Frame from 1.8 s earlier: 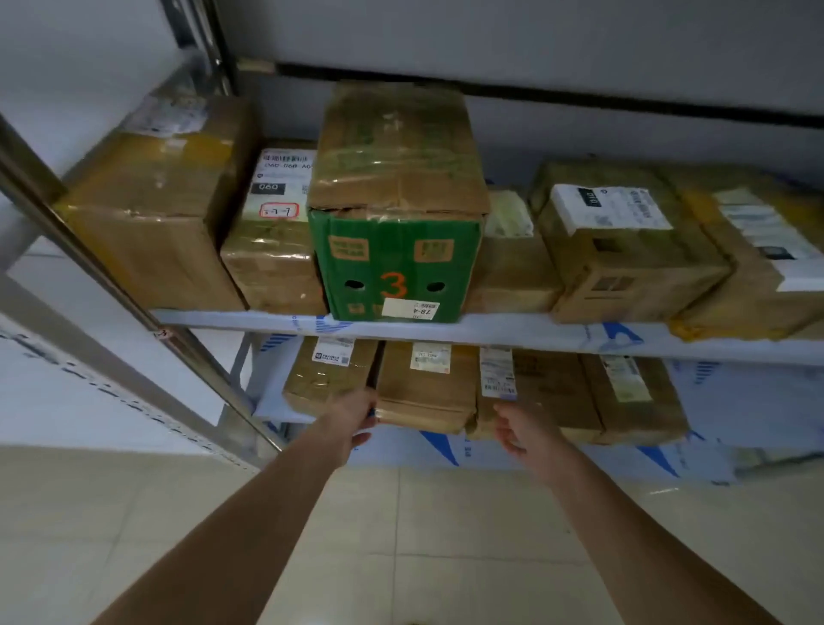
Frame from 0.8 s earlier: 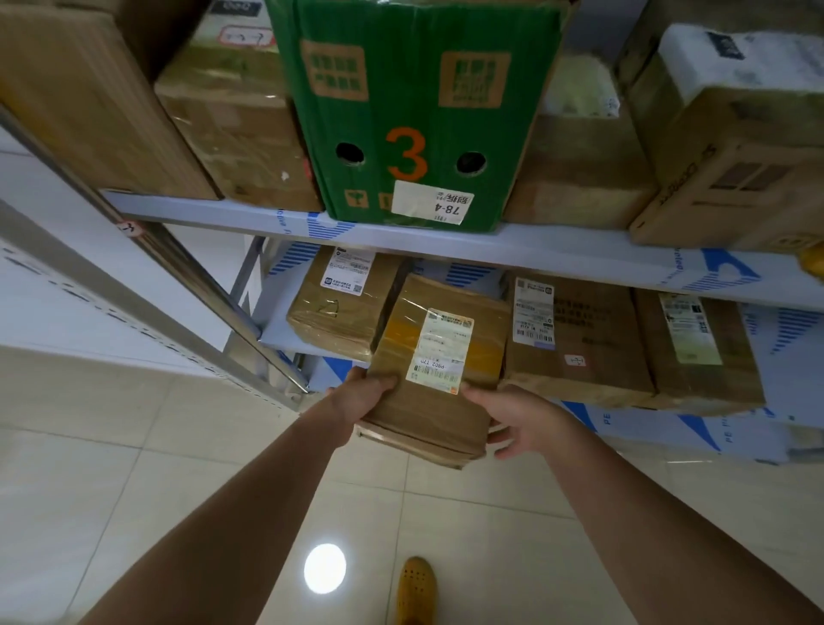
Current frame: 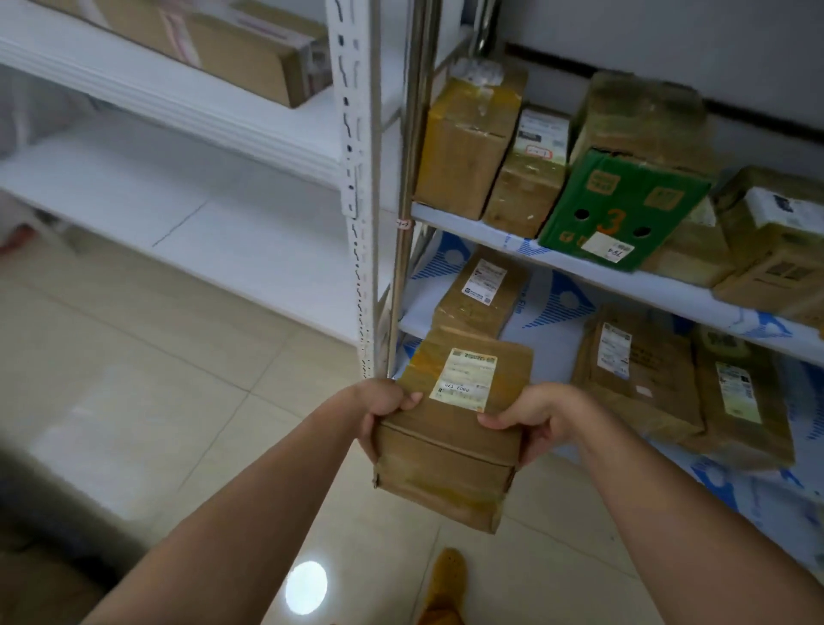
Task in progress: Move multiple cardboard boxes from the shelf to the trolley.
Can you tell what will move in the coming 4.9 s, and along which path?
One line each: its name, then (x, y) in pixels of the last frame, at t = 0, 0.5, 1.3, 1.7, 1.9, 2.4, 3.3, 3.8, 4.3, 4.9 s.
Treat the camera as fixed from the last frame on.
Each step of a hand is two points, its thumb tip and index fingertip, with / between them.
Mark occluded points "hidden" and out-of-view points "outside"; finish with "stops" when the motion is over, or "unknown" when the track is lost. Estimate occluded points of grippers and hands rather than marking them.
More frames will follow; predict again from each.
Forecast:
cardboard box with yellow tape stripe and pale green label: (455, 425) (122, 413) outside outside outside outside outside outside stops
left hand: (432, 399)/(404, 407) (59, 388)/(66, 405) outside outside outside outside outside outside outside outside
right hand: (478, 427)/(493, 421) (162, 414)/(211, 396) outside outside outside outside outside outside outside outside

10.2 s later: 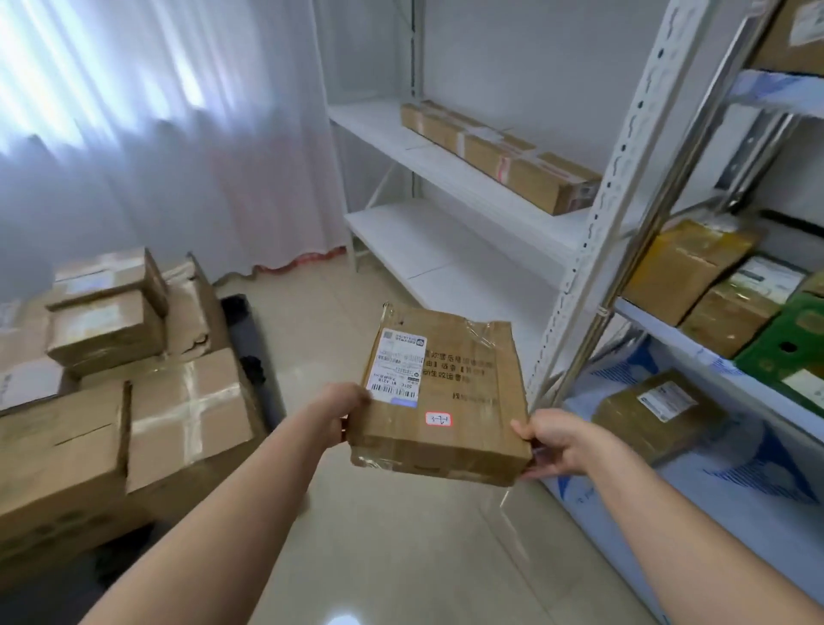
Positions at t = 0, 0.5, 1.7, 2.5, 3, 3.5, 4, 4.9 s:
wide cardboard box with black print and small red sticker: (440, 394) (244, 395) (153, 377) (162, 380) (155, 373) (167, 383) stops
left hand: (367, 400)/(369, 403) (152, 417)/(163, 416) (87, 388)/(85, 392) (105, 401)/(105, 402) (89, 394)/(93, 387) (110, 312)/(116, 310) (169, 245)/(177, 246) (562, 363)/(573, 367)
right hand: (512, 431)/(513, 438) (305, 376)/(308, 392) (193, 358)/(190, 363) (191, 378)/(183, 379) (183, 368)/(185, 374) (183, 295)/(179, 300) (234, 253)/(229, 255) (733, 462)/(690, 467)

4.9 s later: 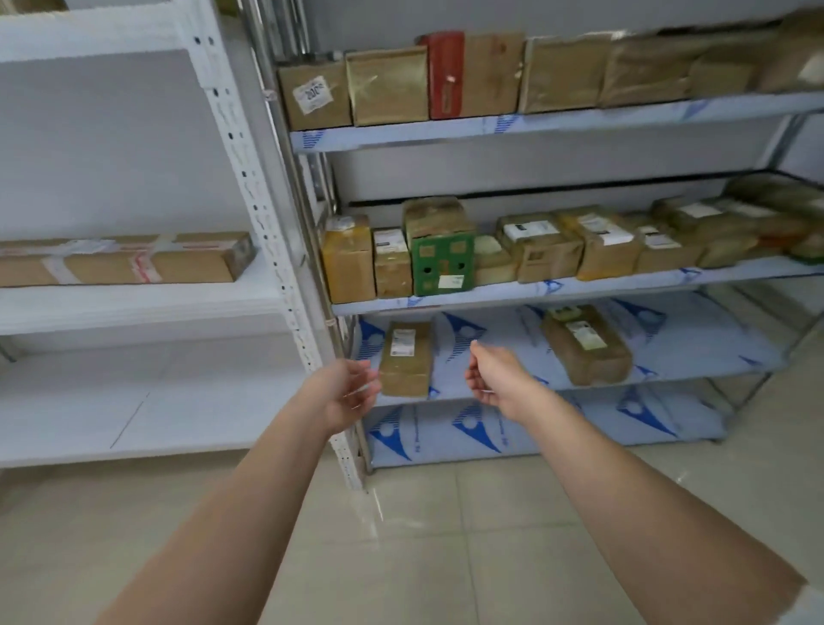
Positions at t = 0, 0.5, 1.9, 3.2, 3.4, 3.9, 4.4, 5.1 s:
WETCODE cardboard box with yellow-white labels: (586, 344) (586, 344) (597, 342) (540, 382) (488, 397) (286, 524) outside outside
left hand: (366, 373)/(374, 370) (518, 332)/(526, 332) (589, 353)/(581, 359) (522, 355)/(520, 383) (473, 367)/(479, 394) (235, 563)/(254, 587) outside unknown
right hand: (475, 343)/(468, 363) (627, 343)/(628, 348) (632, 350)/(627, 350) (564, 353)/(560, 360) (515, 366)/(507, 370) (324, 468)/(320, 464) outside outside

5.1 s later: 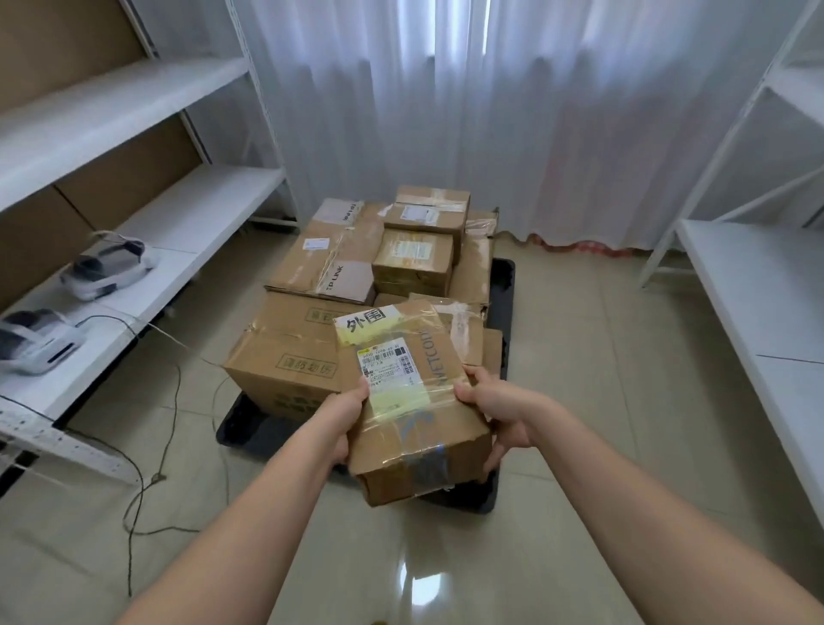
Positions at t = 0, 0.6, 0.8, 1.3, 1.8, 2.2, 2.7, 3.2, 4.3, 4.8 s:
WETCODE cardboard box with yellow-white labels: (411, 399) (338, 327) (340, 322) (356, 325) (370, 328) (369, 333) (371, 330) (370, 328) (348, 234) hidden
left hand: (373, 378)/(378, 401) (306, 303)/(293, 319) (312, 299)/(303, 315) (329, 307)/(317, 312) (345, 312)/(336, 315) (346, 313)/(334, 312) (347, 313)/(338, 310) (352, 323)/(342, 303) (518, 101)/(528, 106) outside
right hand: (455, 385)/(464, 368) (376, 326)/(380, 321) (378, 311)/(379, 317) (382, 321)/(385, 323) (391, 335)/(405, 330) (410, 335)/(425, 333) (439, 378)/(455, 391) (428, 365)/(434, 370) (617, 126)/(580, 124) unknown

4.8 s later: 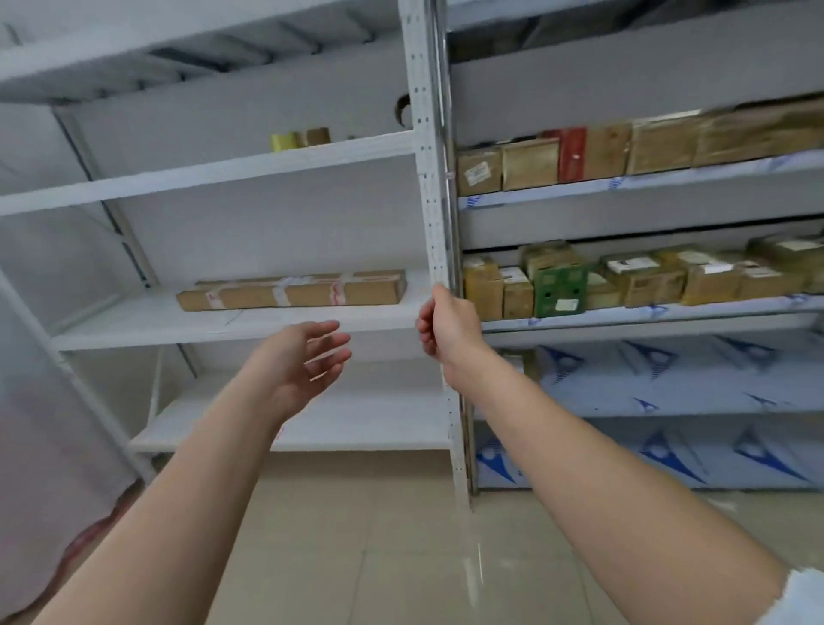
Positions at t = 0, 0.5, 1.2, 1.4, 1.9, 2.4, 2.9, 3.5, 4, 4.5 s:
narrow taped cardboard box with white label and triangle mark: (520, 366) (520, 366) (520, 366) (520, 366) (520, 366) (522, 393) (529, 408) (520, 396) (412, 419) (188, 616)
left hand: (330, 332)/(342, 327) (552, 287)/(562, 278) (519, 335)/(528, 328) (508, 348)/(517, 343) (505, 373)/(501, 370) (507, 383)/(494, 392) (515, 382)/(512, 397) (495, 375)/(513, 382) (393, 404)/(405, 415) outside
right hand: (437, 291)/(422, 315) (669, 266)/(653, 279) (600, 321)/(594, 319) (579, 342)/(576, 344) (543, 371)/(543, 374) (544, 386)/(545, 391) (539, 378)/(560, 390) (530, 356)/(538, 376) (435, 375)/(438, 382) (216, 543)/(223, 529)

